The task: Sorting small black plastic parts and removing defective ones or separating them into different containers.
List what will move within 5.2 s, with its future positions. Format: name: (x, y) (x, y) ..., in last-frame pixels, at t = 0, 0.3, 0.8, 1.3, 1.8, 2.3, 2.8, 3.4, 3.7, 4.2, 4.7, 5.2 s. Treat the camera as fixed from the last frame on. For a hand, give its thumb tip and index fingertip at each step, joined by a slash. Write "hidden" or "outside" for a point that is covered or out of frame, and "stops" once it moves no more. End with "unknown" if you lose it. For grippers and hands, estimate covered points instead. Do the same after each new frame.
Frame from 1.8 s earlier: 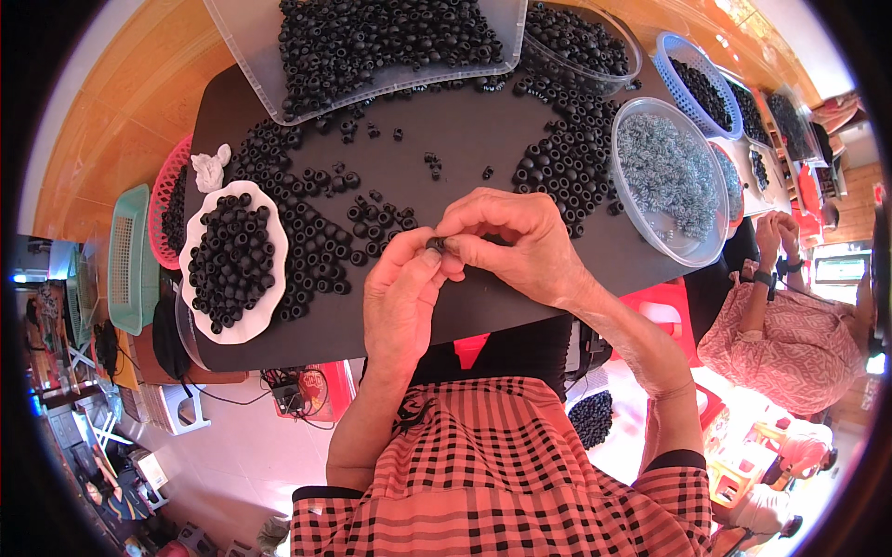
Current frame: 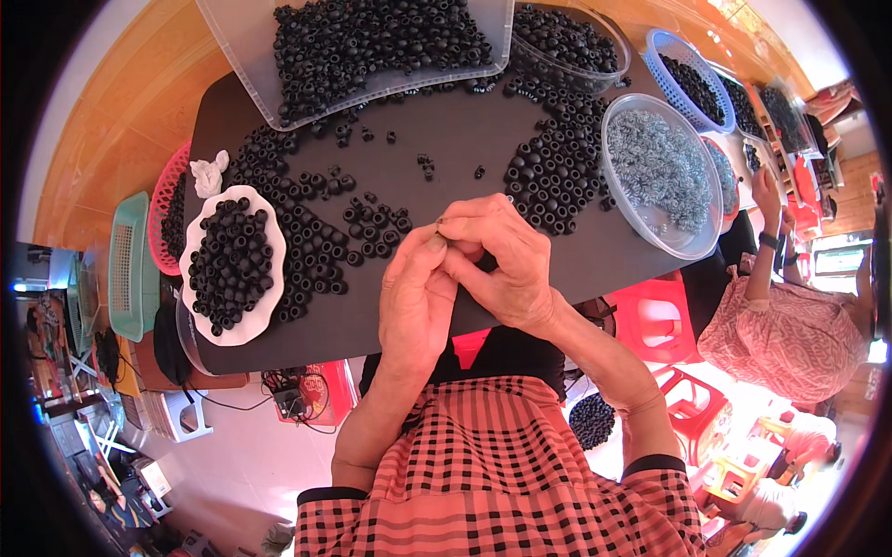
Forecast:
black rubber ear tip: hidden (440, 233) (445, 231) (447, 230) (469, 210) hidden hidden hidden hidden hidden hidden hidden
black rubber ear tip: hidden hidden hidden hidden hidden hidden hidden (408, 196) (446, 200) (459, 224) (452, 234) (457, 235)
left hand: (427, 241)/(449, 222) (419, 240)/(442, 221) (427, 239)/(452, 221) (428, 236)/(457, 219) (425, 233)/(465, 230) (419, 239)/(465, 239) (473, 258)/(494, 269) (474, 258)/(494, 266) (437, 242)/(458, 231) (446, 237)/(451, 210) (447, 240)/(456, 226) (449, 243)/(461, 226)
right hand: (452, 248)/(446, 224) (446, 248)/(438, 210) (446, 245)/(443, 202) (445, 249)/(446, 208) (467, 227)/(471, 202) (529, 67)/(529, 51) (397, 197)/(381, 188) (443, 202)/(431, 189) (458, 215)/(449, 193) (477, 236)/(467, 213) (487, 195)/(481, 186) (501, 96)/(504, 96)

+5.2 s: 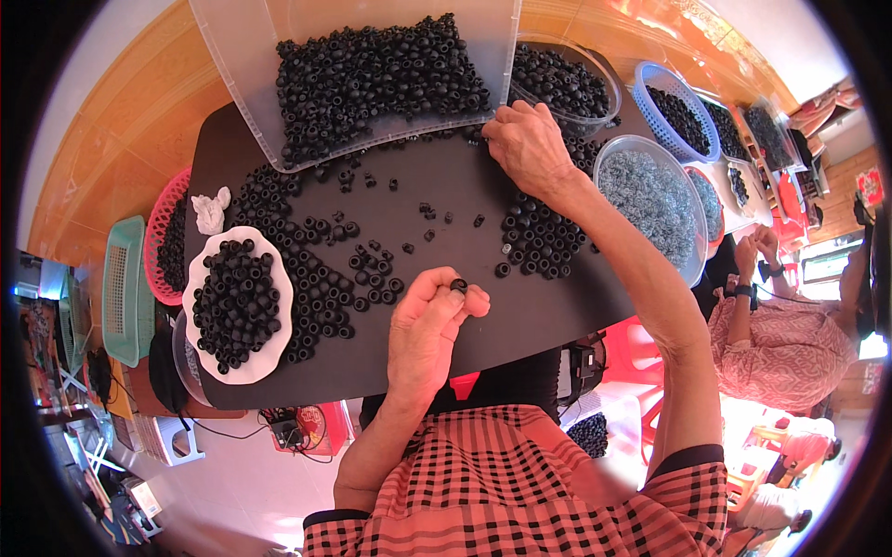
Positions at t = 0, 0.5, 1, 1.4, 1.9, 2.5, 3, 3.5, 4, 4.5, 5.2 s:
black rubber ear tip: (459, 285) (454, 282) (462, 287) (458, 286) (457, 286) (452, 283) (451, 284) (449, 282) (447, 290) (439, 288) (449, 287)
small black plastic tube: (447, 217) (447, 217) (447, 217) (447, 217) (447, 217) (442, 213) (462, 273) (458, 278) (462, 284) (465, 291) (460, 276)
left hand: (451, 294)/(462, 277) (445, 291)/(458, 270) (456, 294)/(464, 279) (454, 295)/(462, 277) (452, 295)/(462, 278) (443, 291)/(453, 272) (443, 294)/(456, 276) (442, 288)/(454, 271) (438, 299)/(454, 281) (428, 294)/(445, 279) (438, 293)/(458, 280)
right hand: (497, 144)/(499, 143) (468, 267)/(457, 265) (475, 280)/(466, 277) (470, 278)/(467, 277) (474, 284)/(463, 276) (457, 222)/(449, 207) (476, 266)/(464, 262) (474, 279)/(453, 271) (466, 290)/(455, 281) (478, 296)/(461, 292) (474, 276)/(463, 271)

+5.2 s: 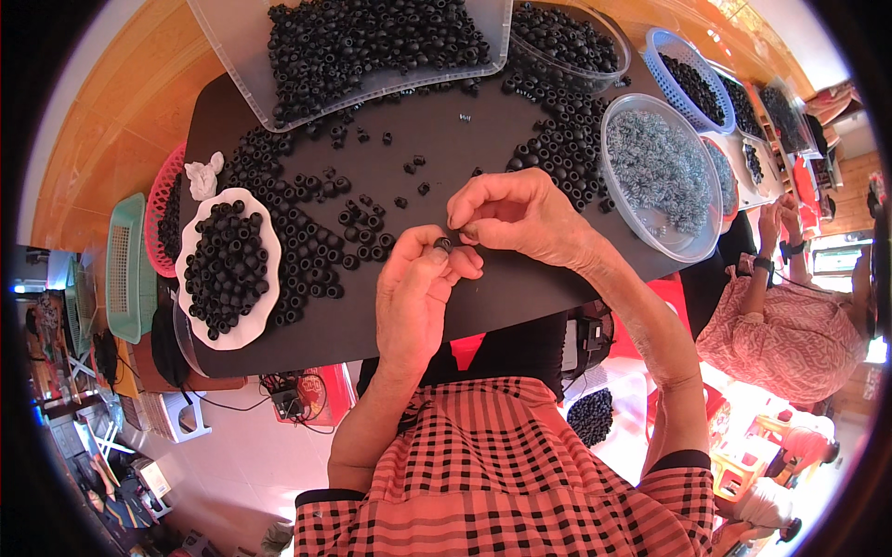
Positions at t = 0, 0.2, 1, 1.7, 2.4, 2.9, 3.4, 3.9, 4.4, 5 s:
left hand: (432, 250)/(453, 237) (438, 252)/(456, 239) (439, 249)/(453, 235) (439, 246)/(454, 234) (435, 242)/(460, 223) (436, 247)/(470, 238) (440, 242)/(474, 234) (432, 234)/(466, 237) (430, 235)/(464, 229) (434, 236)/(461, 222)
right hand: (471, 232)/(459, 226) (468, 232)/(457, 228) (466, 238)/(456, 233) (460, 256)/(445, 221) (457, 254)/(448, 227) (454, 253)/(449, 218) (455, 251)/(456, 219) (457, 249)/(457, 214) stops

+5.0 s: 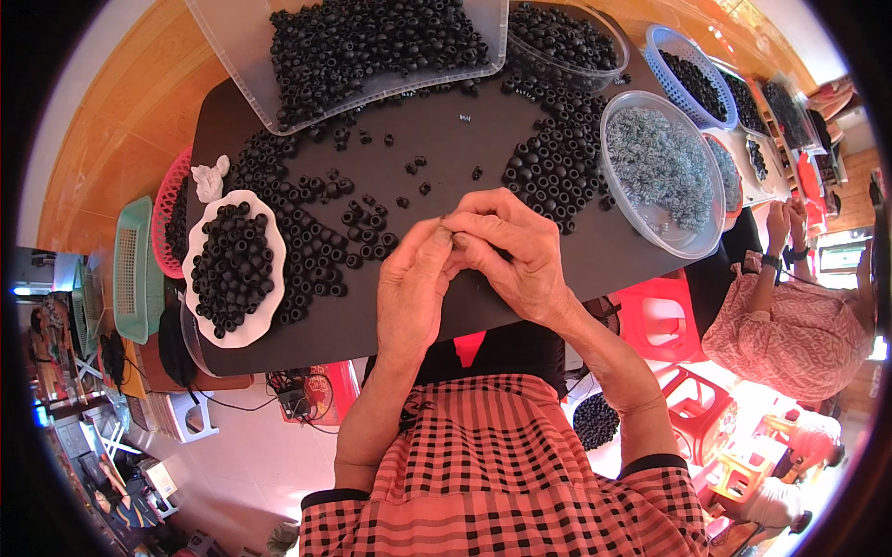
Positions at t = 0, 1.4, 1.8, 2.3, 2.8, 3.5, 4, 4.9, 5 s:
left hand: (436, 234)/(463, 221) (446, 245)/(460, 232) (449, 245)/(460, 233) (446, 246)/(457, 234) (442, 239)/(463, 220) (442, 237)/(476, 225) (439, 245)/(471, 238) (436, 248)/(468, 250) (437, 251)/(468, 253)

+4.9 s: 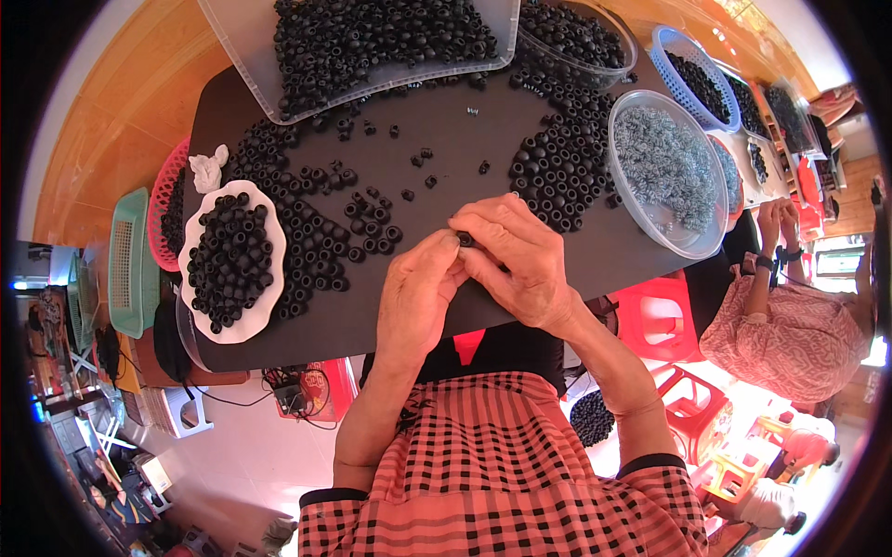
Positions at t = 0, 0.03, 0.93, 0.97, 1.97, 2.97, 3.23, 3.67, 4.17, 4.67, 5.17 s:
black rubber ear tip: hidden hidden hidden hidden (387, 136) (439, 225) (439, 224) (442, 228) (422, 223) (438, 233) (430, 226)
small black plastic tube: hidden hidden hidden hidden hidden hidden hidden hidden (468, 223) (470, 205) (472, 188)
left hand: (441, 240)/(473, 241) (442, 242)/(473, 245) (442, 244)/(482, 252) (443, 244)/(482, 252) (453, 243)/(479, 240) (433, 230)/(443, 214) (433, 230)/(443, 215) (437, 231)/(447, 222) (417, 225)/(429, 212) (426, 237)/(441, 224) (418, 234)/(432, 215)
right hand: (467, 251)/(461, 219) (468, 251)/(462, 220) (517, 55)/(513, 39) (492, 74)/(484, 59) (396, 146)/(381, 133) (464, 228)/(453, 215) (465, 224)/(461, 217) (464, 237)/(465, 228) (478, 233)/(485, 227) (471, 204)/(470, 198) (481, 105)/(469, 93)

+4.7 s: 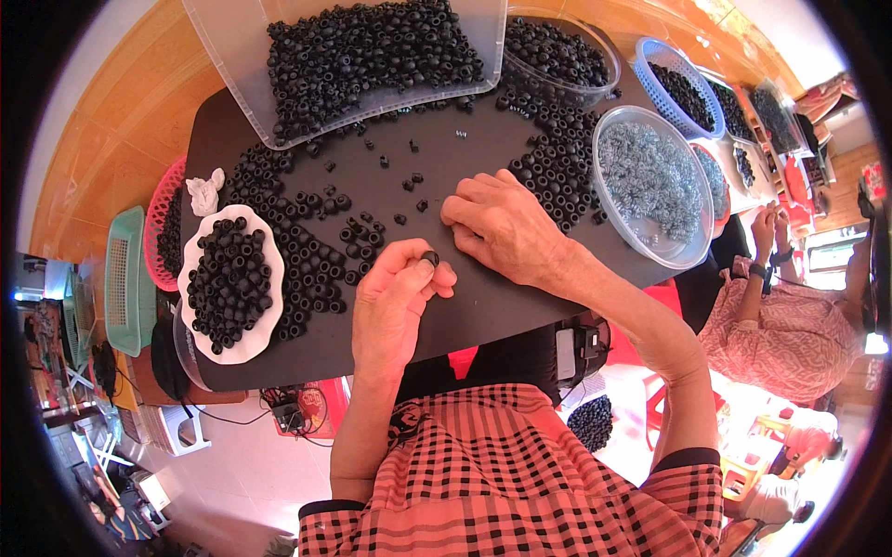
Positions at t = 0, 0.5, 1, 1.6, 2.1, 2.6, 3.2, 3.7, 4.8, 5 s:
small bluish plastic insert: (461, 134) (455, 132) (432, 251) hidden hidden hidden hidden hidden hidden hidden
small black plastic tube: (461, 232) (462, 215) (462, 215) (462, 215) (445, 226) (432, 246) hidden hidden hidden hidden
right hand: (462, 230)/(461, 224) (470, 132)/(458, 120) (444, 248)/(435, 246) (480, 210)/(464, 201) (457, 231)/(448, 222) (446, 248)/(431, 245) (443, 251)/(426, 239) (439, 251)/(423, 238) (442, 263)/(427, 237) (441, 261)/(429, 235)

